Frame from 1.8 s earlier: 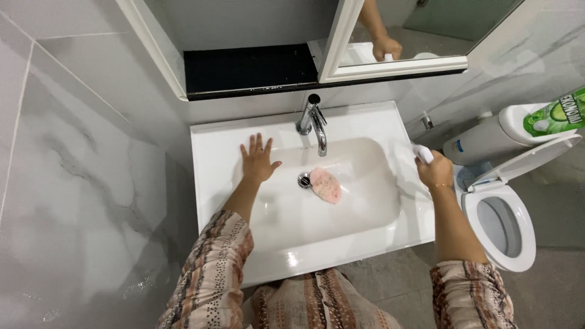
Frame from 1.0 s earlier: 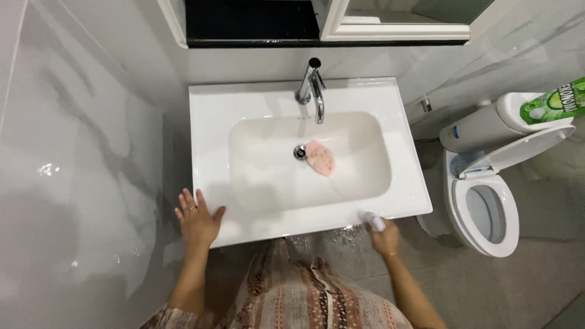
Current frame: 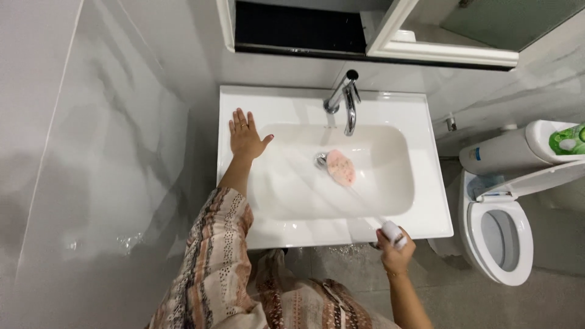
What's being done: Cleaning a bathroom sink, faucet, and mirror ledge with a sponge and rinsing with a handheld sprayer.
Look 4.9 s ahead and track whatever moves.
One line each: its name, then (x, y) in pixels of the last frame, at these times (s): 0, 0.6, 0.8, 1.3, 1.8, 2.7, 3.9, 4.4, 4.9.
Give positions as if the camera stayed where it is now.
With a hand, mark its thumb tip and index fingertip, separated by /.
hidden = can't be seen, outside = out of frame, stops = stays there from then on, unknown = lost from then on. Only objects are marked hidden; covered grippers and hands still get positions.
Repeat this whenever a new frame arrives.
pink sponge: (340, 168) (340, 168) (340, 168) (327, 185) (325, 181) (320, 172) stops
white handheld sprayer: (394, 234) (409, 218) (423, 223) (412, 230) (440, 217) (499, 139) (464, 103) stops
left hand: (273, 135)/(248, 111) (327, 137)/(325, 104) (336, 160)/(345, 134) (331, 196)/(336, 184) (337, 162)/(320, 156) (386, 165)/(379, 152) (278, 97)/(259, 90) (326, 144)/(330, 130) (244, 206)/(219, 177)
right hand: (379, 230)/(382, 226) (395, 217)/(398, 217) (407, 222)/(412, 224) (400, 231)/(404, 227) (428, 218)/(436, 217) (486, 140)/(492, 139) (430, 96)/(444, 90) (332, 143)/(333, 121) (402, 199)/(424, 179)

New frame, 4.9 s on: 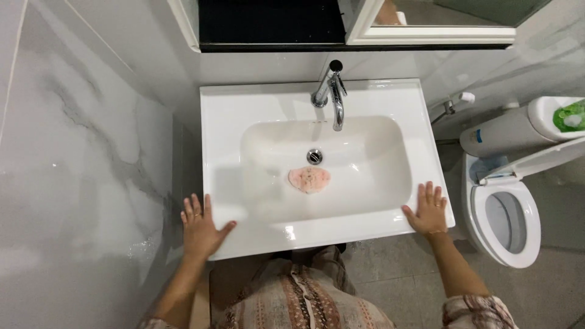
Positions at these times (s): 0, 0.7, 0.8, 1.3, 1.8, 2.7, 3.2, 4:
pink sponge: (309, 179) (309, 179) (309, 179) (349, 167) (358, 160) (336, 168) (320, 151) (325, 160)
left hand: (235, 221)/(206, 192) (288, 222)/(271, 205) (296, 223)/(293, 217) (231, 175)/(203, 157) (224, 141)/(191, 135) stops
right hand: (402, 203)/(425, 180) (276, 195)/(286, 202) (281, 183)/(281, 181) (327, 161)/(340, 149) (343, 163)/(346, 142) (319, 163)/(316, 158) (308, 154)/(317, 152) (317, 164)/(315, 153)

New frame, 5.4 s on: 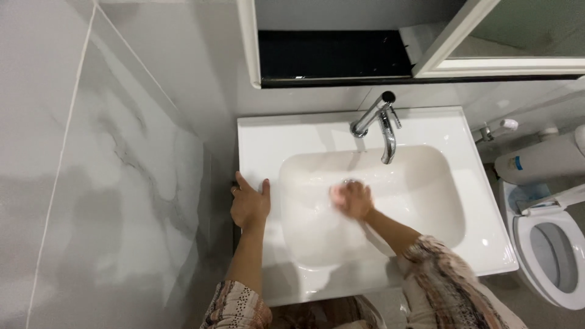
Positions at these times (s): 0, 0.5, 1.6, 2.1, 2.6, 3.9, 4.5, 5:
pink sponge: (344, 196) (362, 166) (358, 142) (351, 141) (348, 124) (323, 167) (329, 185) (372, 187)
right hand: (334, 206)/(337, 190) (354, 163)/(359, 161) (357, 143)/(361, 141) (349, 155)/(355, 140) (335, 125)/(341, 123) (314, 173)/(324, 159) (318, 183)/(326, 173) (361, 186)/(368, 180)

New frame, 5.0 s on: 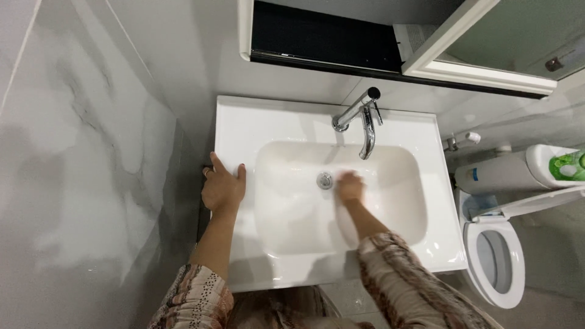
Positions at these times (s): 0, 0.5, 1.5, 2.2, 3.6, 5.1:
pink sponge: (349, 182) (333, 198) (330, 185) (383, 208) (416, 187) (244, 131)
left hand: (242, 166)/(208, 154) (246, 166)/(212, 154) (246, 166)/(212, 154) (245, 166)/(212, 154) (244, 172)/(211, 159) (223, 166)/(209, 170)
right hand: (339, 180)/(345, 175) (323, 198)/(324, 193) (328, 188)/(329, 177) (380, 222)/(380, 206) (398, 184)/(395, 171) (237, 131)/(236, 125)

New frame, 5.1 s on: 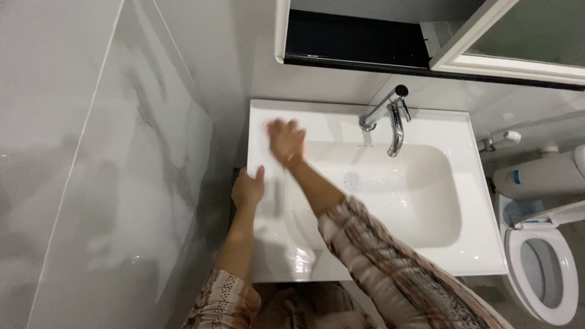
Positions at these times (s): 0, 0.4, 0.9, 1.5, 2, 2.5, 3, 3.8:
pink sponge: (282, 135) (273, 148) (347, 143) (378, 160) (378, 160) (399, 204) (418, 129) (414, 142)
white handheld sprayer: (510, 137) (510, 137) (510, 137) (510, 137) (510, 137) (520, 144) (513, 152) (511, 223)
left hand: (262, 167)/(247, 171) (260, 166)/(247, 175) (261, 166)/(248, 174) (265, 172)/(244, 172) (382, 203)/(378, 174) (385, 215)/(384, 191) (435, 141)/(402, 124) (342, 217)/(336, 198)
right hand: (275, 134)/(274, 129) (263, 147)/(258, 143) (343, 145)/(345, 138) (447, 151)/(453, 138) (500, 156)/(513, 146) (508, 147)/(515, 143) (505, 154)/(508, 151) (504, 227)/(505, 221)

